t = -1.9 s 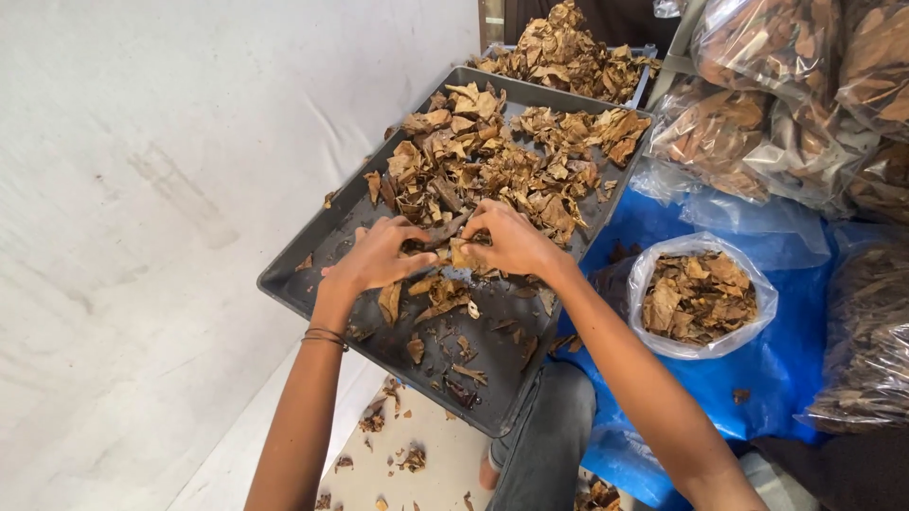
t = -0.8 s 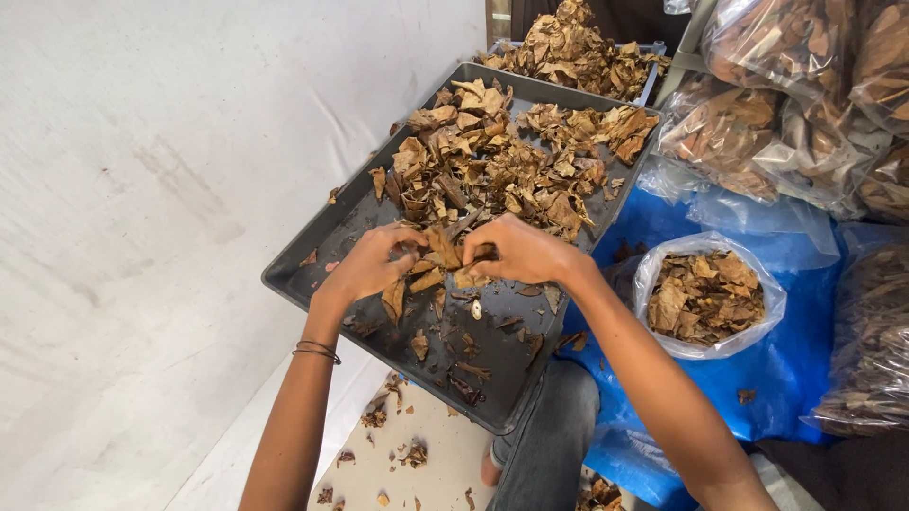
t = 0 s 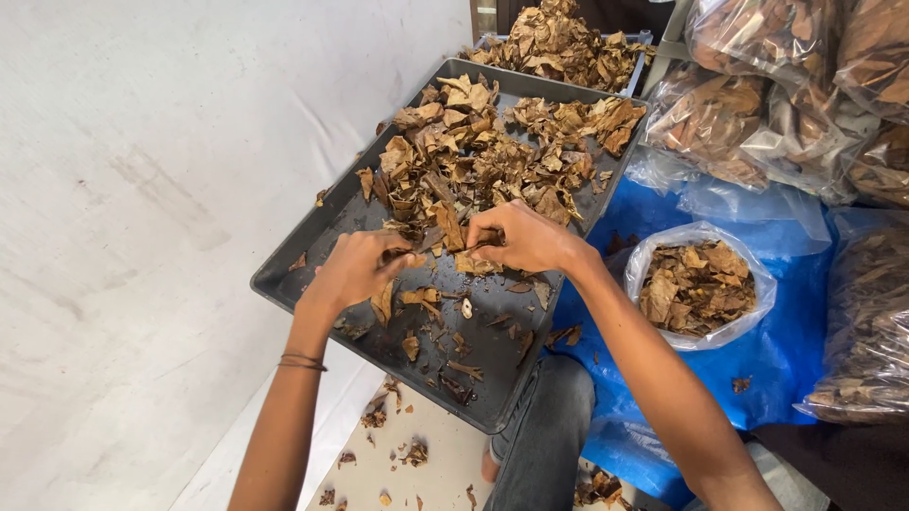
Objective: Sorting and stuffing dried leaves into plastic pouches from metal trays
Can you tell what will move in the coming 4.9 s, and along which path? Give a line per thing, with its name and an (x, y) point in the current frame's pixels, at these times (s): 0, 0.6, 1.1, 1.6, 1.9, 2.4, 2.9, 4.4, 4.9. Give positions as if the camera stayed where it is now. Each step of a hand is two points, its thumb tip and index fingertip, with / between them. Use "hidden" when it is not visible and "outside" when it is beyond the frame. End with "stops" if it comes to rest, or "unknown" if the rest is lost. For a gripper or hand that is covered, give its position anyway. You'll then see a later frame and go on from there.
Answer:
handful of dried brown leaves: (454, 241) (445, 249) (622, 202) (738, 236) (735, 260) (727, 269) (718, 283) (717, 290) (730, 292)
left hand: (406, 259)/(412, 253) (390, 258)/(396, 241) (557, 221)/(570, 204) (725, 243)/(733, 228) (715, 268)/(720, 260) (696, 285)/(696, 284) (721, 278)/(711, 275) (704, 297)/(693, 310) (701, 296)/(693, 298)
right hand: (479, 255)/(473, 257) (462, 258)/(447, 221) (640, 219)/(627, 195) (739, 255)/(749, 247) (744, 275)/(744, 267) (757, 275)/(755, 264) (732, 287)/(734, 287) (739, 319)/(743, 313) (745, 296)/(749, 299)

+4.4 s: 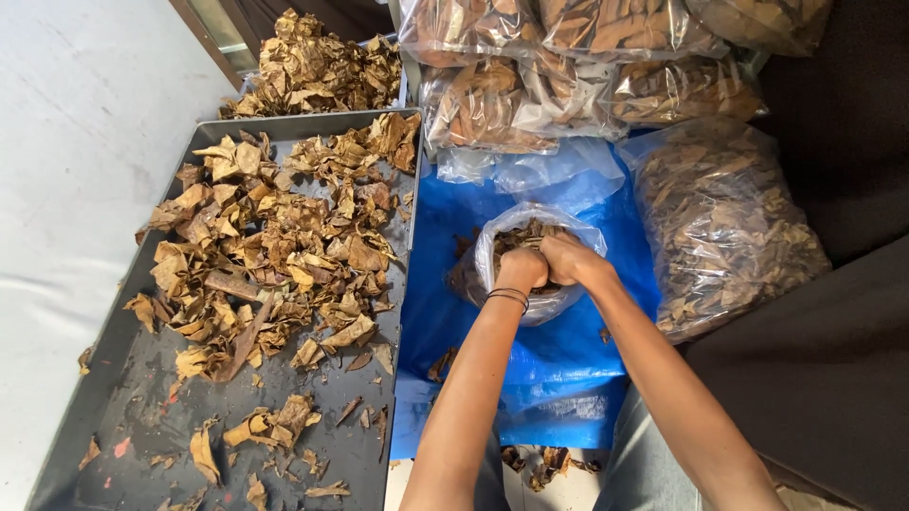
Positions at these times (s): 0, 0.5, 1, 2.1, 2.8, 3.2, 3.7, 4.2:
small bunch of tan dried leaves: (273, 424) (273, 424) (273, 424) (237, 404) (226, 407) (230, 420) (228, 375) (303, 300)
left hand: (536, 258)/(531, 274) (526, 265)/(523, 267) (515, 256)/(509, 251) (190, 460)/(192, 422) (177, 476)/(174, 438) (173, 473)/(173, 445) (169, 435)/(178, 431) (265, 336)/(268, 344)
right hand: (555, 279)/(559, 270) (546, 261)/(552, 261) (531, 238)/(535, 236) (251, 424)/(239, 411) (218, 402)/(215, 393) (229, 420)/(213, 403) (207, 384)/(208, 362) (284, 306)/(283, 291)

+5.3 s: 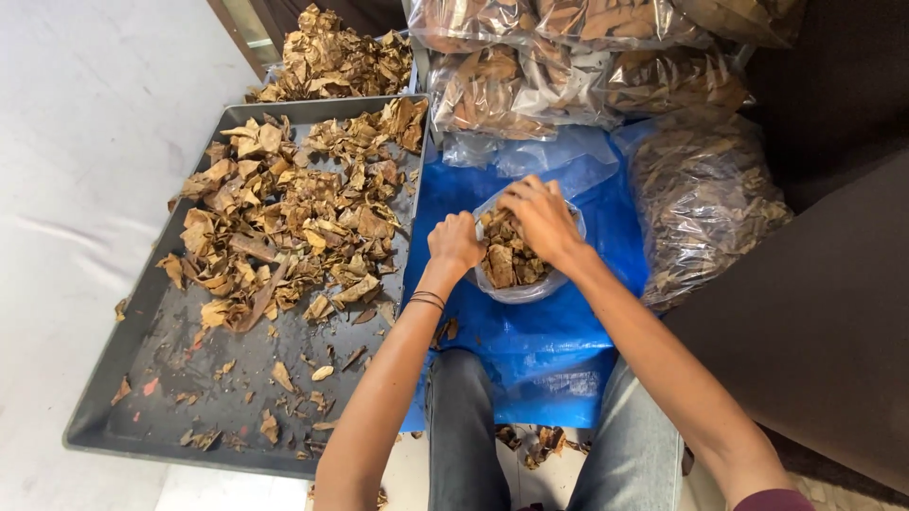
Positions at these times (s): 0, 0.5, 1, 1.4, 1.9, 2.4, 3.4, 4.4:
small bunch of tan dried leaves: (504, 231) (506, 249) (514, 252) (514, 254) (514, 255) (511, 250) hidden hidden
left hand: (482, 244)/(465, 231) (477, 242)/(466, 225) (471, 240)/(471, 214) (475, 234)/(477, 216) (481, 234)/(474, 217) (476, 237)/(470, 208) (303, 283)/(303, 266) (299, 303)/(290, 296)
right hand: (521, 217)/(499, 209) (504, 232)/(495, 231) (503, 248)/(502, 236) (505, 266)/(494, 236) (508, 267)/(494, 239) (486, 252)/(487, 228) (342, 316)/(337, 299) (324, 274)/(316, 268)

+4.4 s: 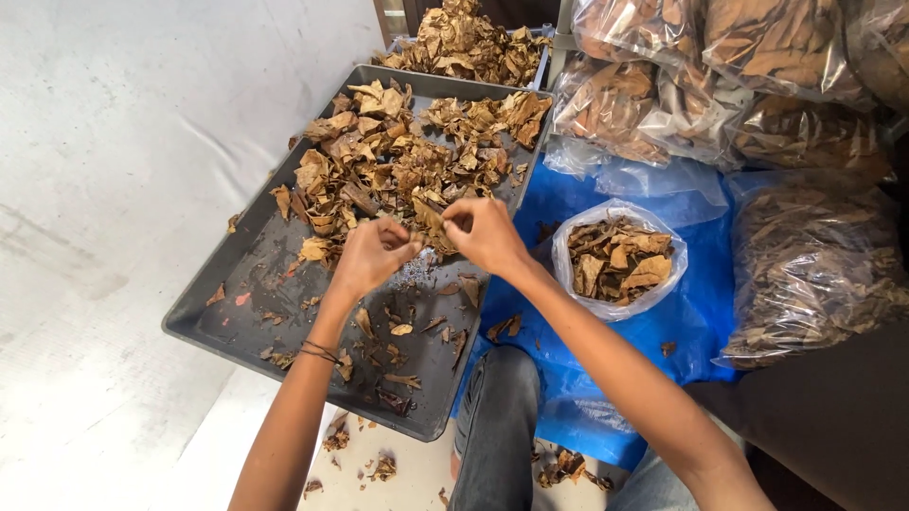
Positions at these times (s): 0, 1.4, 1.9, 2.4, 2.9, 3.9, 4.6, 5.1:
handful of dried leaf pieces: (426, 231) (417, 229) (414, 229) (416, 236) (425, 247) (599, 167) (639, 256) (632, 254)
left hand: (418, 249)/(409, 242) (396, 249)/(401, 216) (383, 242)/(392, 225) (387, 250)/(391, 237) (428, 269)/(429, 232) (579, 177)/(589, 161) (635, 254)/(635, 225) (627, 279)/(617, 242)
right hand: (449, 229)/(442, 222) (455, 247)/(447, 224) (459, 241)/(451, 231) (453, 239)/(446, 232) (459, 255)/(442, 235) (605, 178)/(598, 171) (656, 253)/(636, 229) (633, 263)/(629, 241)

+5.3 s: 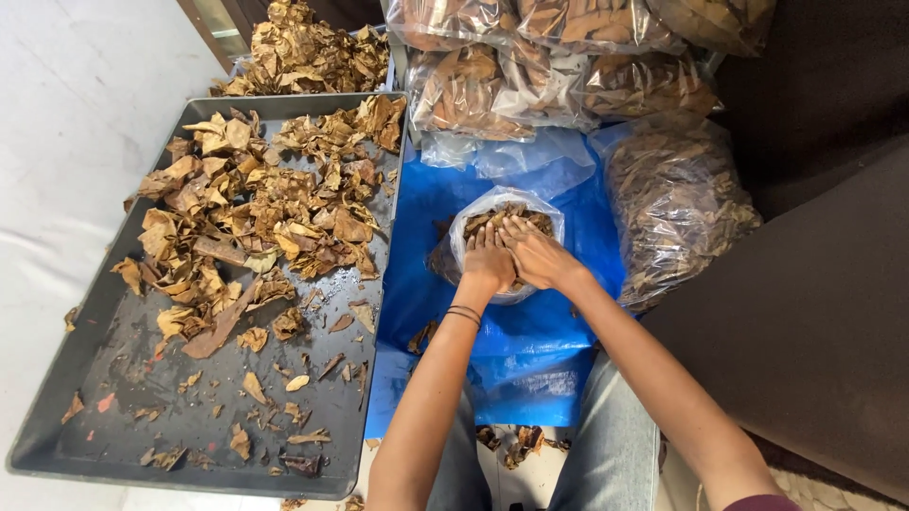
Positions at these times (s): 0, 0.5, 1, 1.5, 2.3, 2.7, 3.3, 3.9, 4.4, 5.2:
handful of dried leaf pieces: (507, 244) (507, 245) (483, 258) (483, 258) (483, 258) (483, 258) (483, 258) hidden hidden hidden
handful of crumbled dried leaves: hidden hidden hidden (283, 253) (278, 265) (271, 273) (298, 283) (346, 205) (482, 213) (498, 231)
left hand: (507, 259)/(495, 232) (518, 255)/(501, 236) (431, 218)/(428, 192) (287, 282)/(279, 228) (263, 265)/(263, 261) (275, 283)/(266, 254) (295, 295)/(299, 285) (333, 215)/(339, 210) (466, 215)/(472, 214) (502, 263)/(490, 249)
right hand: (509, 249)/(501, 236) (507, 258)/(509, 252) (446, 201)/(430, 180) (302, 270)/(284, 239) (293, 264)/(294, 266) (285, 266)/(285, 266) (313, 286)/(308, 285) (370, 213)/(374, 212) (504, 218)/(487, 214) (511, 239)/(501, 227)

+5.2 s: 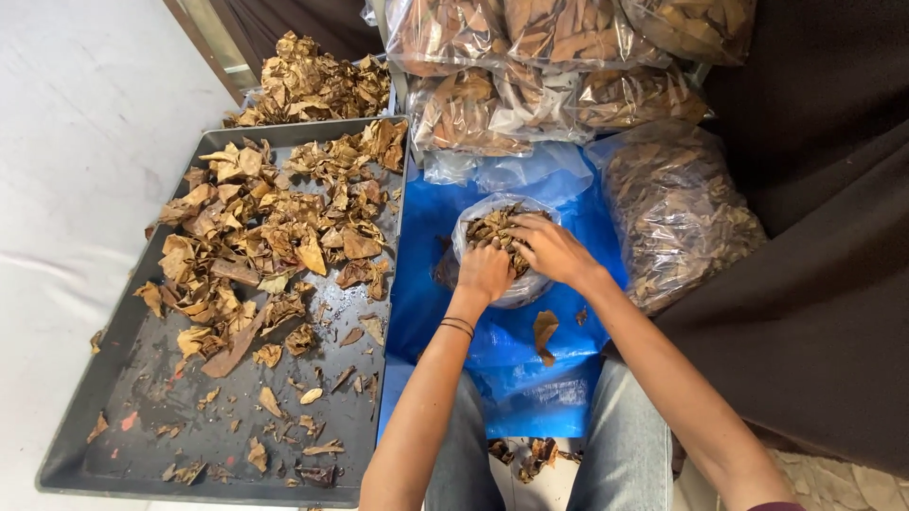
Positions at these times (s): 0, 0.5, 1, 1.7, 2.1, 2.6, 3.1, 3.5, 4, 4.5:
handful of crumbled dried leaves: (504, 238) (506, 238) (514, 243) (514, 251) (494, 254) stops
left hand: (510, 269)/(497, 256) (513, 267)/(502, 267) (513, 262)/(504, 271) (510, 250)/(501, 248) (462, 231)/(456, 222) (321, 256)/(314, 240) (265, 338)/(255, 310) (260, 352)/(245, 320) (264, 351)/(254, 322) (262, 344)/(260, 327)
right hand: (517, 244)/(507, 233) (519, 251)/(506, 236) (521, 259)/(522, 253) (513, 235)/(500, 225) (470, 209)/(459, 200) (339, 257)/(329, 242) (275, 349)/(258, 314) (274, 320)/(257, 319) (276, 335)/(261, 322) (285, 321)/(266, 315)

